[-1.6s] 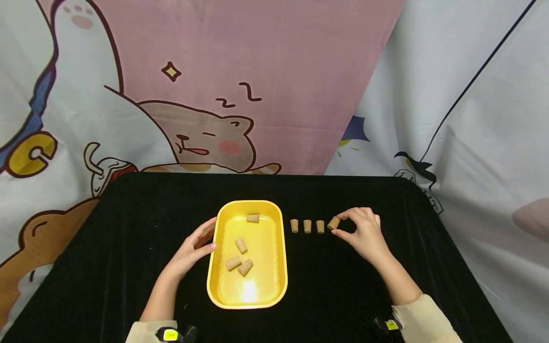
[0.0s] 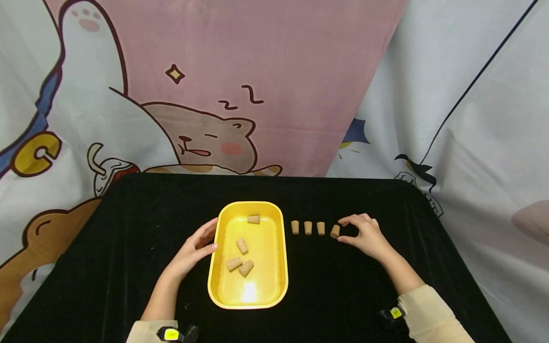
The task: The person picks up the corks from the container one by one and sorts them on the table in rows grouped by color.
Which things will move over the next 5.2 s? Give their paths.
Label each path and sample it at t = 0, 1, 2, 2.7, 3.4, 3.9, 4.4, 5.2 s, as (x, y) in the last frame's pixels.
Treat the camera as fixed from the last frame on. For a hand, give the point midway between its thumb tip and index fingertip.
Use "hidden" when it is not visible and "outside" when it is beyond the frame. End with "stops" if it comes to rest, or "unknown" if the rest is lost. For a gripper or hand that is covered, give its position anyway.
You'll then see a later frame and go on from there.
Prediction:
right hand: (345, 232) (342, 233) (347, 231) (344, 234) (342, 237) (337, 234) (296, 241) (257, 264)

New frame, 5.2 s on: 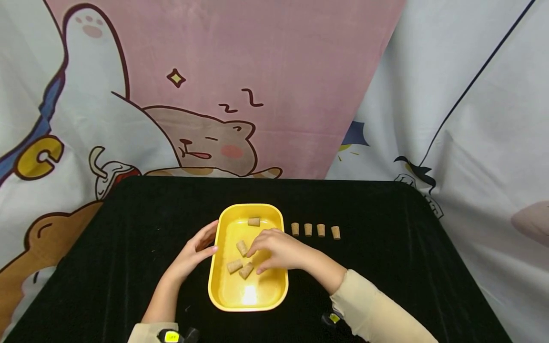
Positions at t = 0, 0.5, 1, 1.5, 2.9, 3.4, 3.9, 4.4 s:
light beige cork: (246, 271) (246, 271) (246, 271) (246, 270) (260, 243) (282, 234) (298, 233) (301, 240)
right hand: (257, 266) (253, 268) (253, 270) (252, 267) (269, 247) (292, 240) (307, 241) (309, 246)

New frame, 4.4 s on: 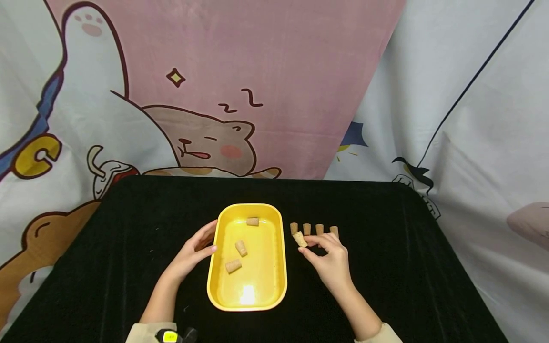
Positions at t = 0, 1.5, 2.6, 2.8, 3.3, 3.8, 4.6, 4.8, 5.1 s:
right hand: (308, 246) (302, 253) (275, 243) (262, 245) (242, 260) (237, 265) (238, 266) (238, 263) (239, 259)

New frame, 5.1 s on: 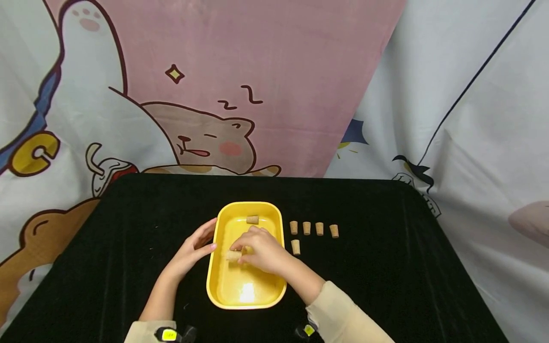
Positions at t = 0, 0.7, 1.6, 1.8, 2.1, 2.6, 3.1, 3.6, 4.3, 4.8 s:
light beige cork: (233, 255) (248, 245) (292, 236) (299, 237) (308, 239) (314, 244) (311, 246) stops
right hand: (239, 258) (254, 248) (299, 241) (306, 240) (315, 241) (320, 245) (318, 248) (316, 249) (316, 245) (286, 239)

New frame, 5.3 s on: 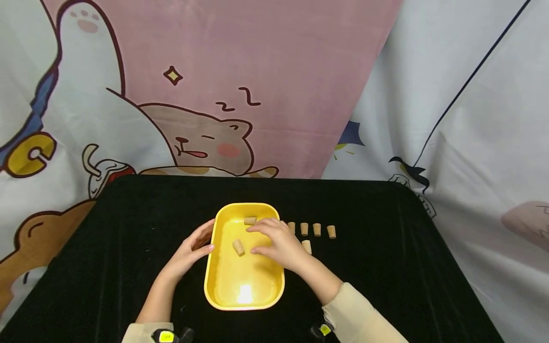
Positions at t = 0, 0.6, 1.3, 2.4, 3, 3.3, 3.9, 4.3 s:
light beige cork: (238, 247) (238, 247) (238, 247) (242, 243) (264, 241) (280, 242) (307, 242) (316, 244)
right hand: (255, 241) (244, 247) (242, 249) (246, 244) (268, 242) (284, 244) (312, 244) (323, 245)

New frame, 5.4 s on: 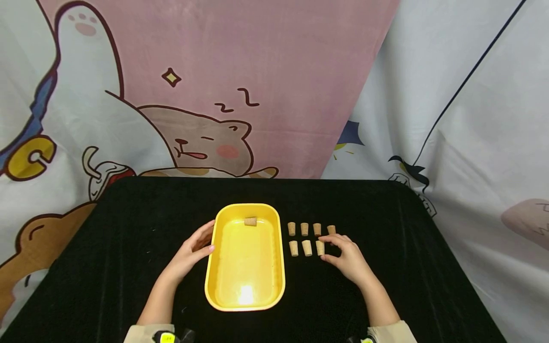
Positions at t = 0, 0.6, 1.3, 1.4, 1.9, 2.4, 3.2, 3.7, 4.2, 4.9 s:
right hand: (327, 249) (328, 246) (304, 230) (299, 228) (276, 223) (262, 220) (259, 218) (257, 223) stops

